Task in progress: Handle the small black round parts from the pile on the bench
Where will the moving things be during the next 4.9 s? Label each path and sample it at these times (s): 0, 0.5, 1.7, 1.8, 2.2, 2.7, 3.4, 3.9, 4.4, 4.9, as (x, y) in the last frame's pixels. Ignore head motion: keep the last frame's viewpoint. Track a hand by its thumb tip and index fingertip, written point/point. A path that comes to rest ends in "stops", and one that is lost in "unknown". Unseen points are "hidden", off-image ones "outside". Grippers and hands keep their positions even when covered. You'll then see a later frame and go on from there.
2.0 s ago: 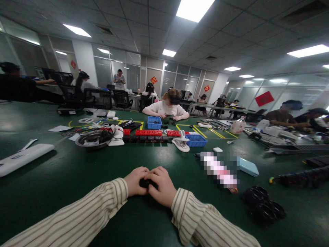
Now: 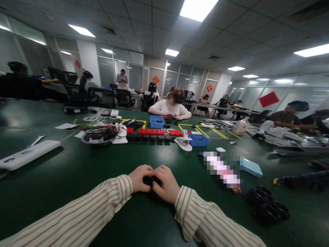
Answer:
left hand: (150, 188)/(153, 181) (154, 196)/(155, 176) (154, 191)/(153, 179) (152, 189)/(153, 181) (149, 193)/(153, 185) (154, 194)/(154, 180) (153, 193)/(157, 178) (152, 190)/(152, 181) (152, 196)/(155, 177) (151, 192)/(153, 180)
right hand: (155, 183)/(149, 180) (150, 183)/(153, 173) (148, 183)/(154, 177) (149, 182)/(152, 178) (154, 189)/(146, 190) (148, 184)/(154, 178) (151, 186)/(148, 180) (151, 181)/(153, 178) (149, 185)/(149, 176) (151, 184)/(150, 179)

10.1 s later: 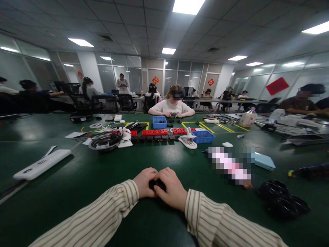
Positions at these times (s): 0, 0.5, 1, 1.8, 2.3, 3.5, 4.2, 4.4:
small black round plastic part: (157, 185) (153, 189) (152, 192) stops
left hand: (156, 193)/(158, 185) (156, 200)/(156, 181) (150, 204)/(153, 193) (154, 204)/(154, 191) (155, 211)/(159, 184) (157, 212)/(156, 188) (155, 212)/(160, 184) (156, 213)/(157, 189)
right hand: (157, 187)/(156, 183) (152, 194)/(148, 180) (155, 199)/(149, 192) (152, 196)/(152, 190) (150, 204)/(147, 190) (148, 200)/(155, 188) (149, 200)/(151, 186) (147, 198)/(155, 188)

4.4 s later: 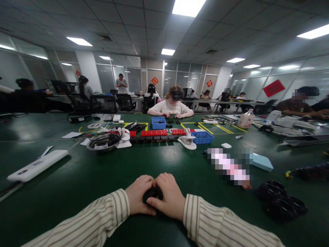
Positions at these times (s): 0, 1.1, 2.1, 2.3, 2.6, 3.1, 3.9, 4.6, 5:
left hand: (155, 215)/(156, 190) (153, 209)/(155, 193) (154, 207)/(154, 192) (151, 206)/(155, 194) (153, 209)/(157, 191) (151, 207)/(156, 192) (156, 210)/(153, 192) (154, 214)/(157, 189) (153, 209)/(152, 195)
right hand: (147, 200)/(155, 190) (149, 201)/(153, 193) (149, 199)/(153, 190) (153, 200)/(148, 194) (153, 202)/(146, 193) (150, 200)/(151, 191) (147, 202)/(152, 192) (149, 207)/(146, 189) (149, 201)/(151, 192)

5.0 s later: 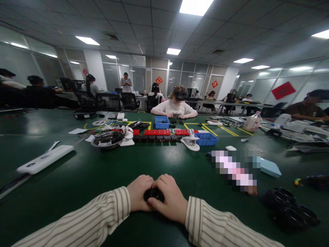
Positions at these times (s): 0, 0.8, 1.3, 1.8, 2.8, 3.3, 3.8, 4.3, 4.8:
left hand: (154, 208)/(153, 194) (158, 213)/(154, 192) (151, 210)/(155, 197) (156, 208)/(153, 193) (155, 208)/(155, 192) (154, 212)/(160, 189) (154, 205)/(154, 193) (156, 214)/(159, 189) (154, 206)/(152, 193)
right hand: (151, 200)/(153, 191) (146, 204)/(155, 189) (158, 207)/(146, 200) (149, 202)/(153, 191) (151, 199)/(153, 191) (155, 205)/(148, 189) (151, 200)/(153, 192) (148, 207)/(148, 190) (151, 200)/(153, 193)

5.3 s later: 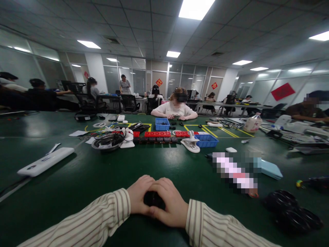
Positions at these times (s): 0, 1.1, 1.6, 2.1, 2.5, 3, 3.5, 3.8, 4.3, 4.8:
left hand: (157, 217)/(158, 192) (158, 216)/(157, 191) (152, 211)/(154, 201) (157, 217)/(157, 192) (152, 212)/(153, 202) (158, 215)/(159, 191) (154, 211)/(153, 202) (154, 220)/(160, 191) (152, 209)/(154, 198) (156, 216)/(161, 190)
right hand: (150, 210)/(147, 194) (150, 207)/(152, 191) (156, 206)/(149, 204) (147, 208)/(153, 193) (158, 208)/(152, 209) (150, 204)/(153, 192) (159, 206)/(154, 211) (156, 207)/(149, 200) (154, 203)/(152, 197) (153, 205)/(150, 195)

